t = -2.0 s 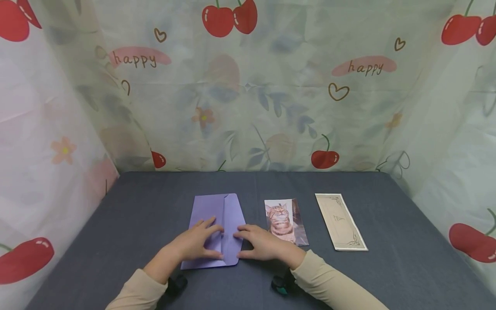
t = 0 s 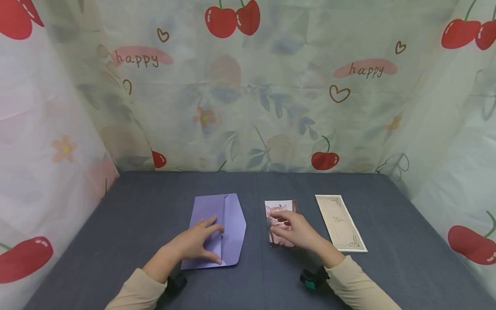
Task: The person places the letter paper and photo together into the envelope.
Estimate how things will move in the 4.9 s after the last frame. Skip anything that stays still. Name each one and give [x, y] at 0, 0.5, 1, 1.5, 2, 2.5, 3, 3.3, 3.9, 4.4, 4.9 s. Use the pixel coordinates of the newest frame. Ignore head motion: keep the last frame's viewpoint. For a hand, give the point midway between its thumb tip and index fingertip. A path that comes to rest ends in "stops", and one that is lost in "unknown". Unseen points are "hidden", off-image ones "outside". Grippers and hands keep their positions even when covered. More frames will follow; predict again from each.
cat photo: [285, 223] [285, 223] [285, 223] [285, 223] [285, 223] [285, 222] [284, 220] [283, 218] [282, 214] [279, 214] [273, 216]
right hand: [271, 220] [291, 214] [300, 217] [299, 221] [299, 222] [299, 219] [299, 215] [299, 213] [297, 209] [295, 208] [289, 210]

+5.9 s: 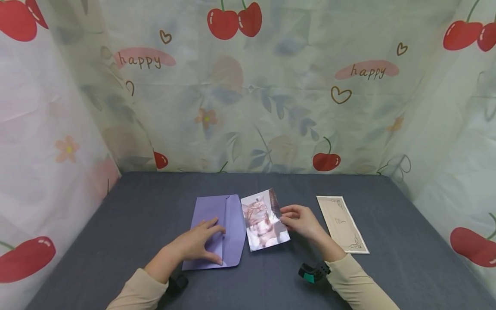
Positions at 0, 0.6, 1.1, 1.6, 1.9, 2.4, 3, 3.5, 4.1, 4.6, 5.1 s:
cat photo: [263, 220] [260, 220] [256, 221] [252, 224] [250, 225] [246, 225] [243, 225] [240, 225] [236, 227] stops
right hand: [280, 213] [276, 214] [272, 215] [268, 217] [266, 217] [263, 218] [258, 218] [254, 219] [248, 219] [246, 219] [242, 220]

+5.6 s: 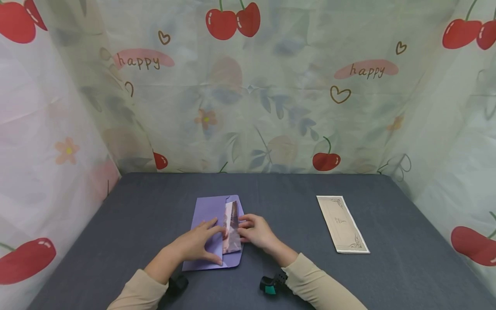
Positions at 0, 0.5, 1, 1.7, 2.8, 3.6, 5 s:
right hand: [238, 222] [235, 223] [232, 224] [229, 225] [226, 226] [234, 221] [300, 208]

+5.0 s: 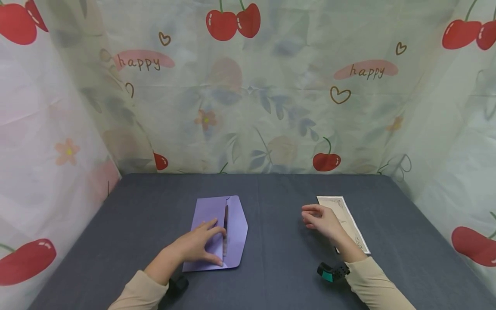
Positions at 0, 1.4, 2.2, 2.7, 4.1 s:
folded cream letter paper: [342, 224] [341, 224] [341, 224] [339, 223] [317, 217]
right hand: [301, 209] [349, 216] [348, 221] [349, 217] [326, 209]

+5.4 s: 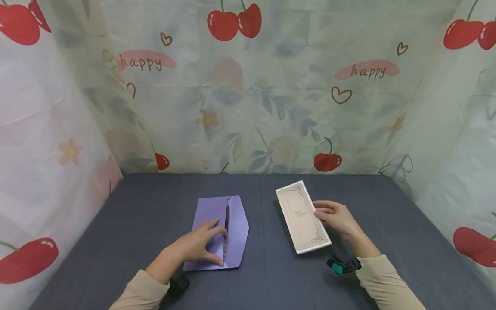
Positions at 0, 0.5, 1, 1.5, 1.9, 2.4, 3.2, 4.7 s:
folded cream letter paper: [302, 216] [295, 216] [288, 216] [282, 217] [276, 220] [269, 221] [262, 223] [251, 226]
right hand: [311, 205] [305, 204] [298, 204] [292, 206] [286, 207] [280, 210] [273, 210] [262, 213]

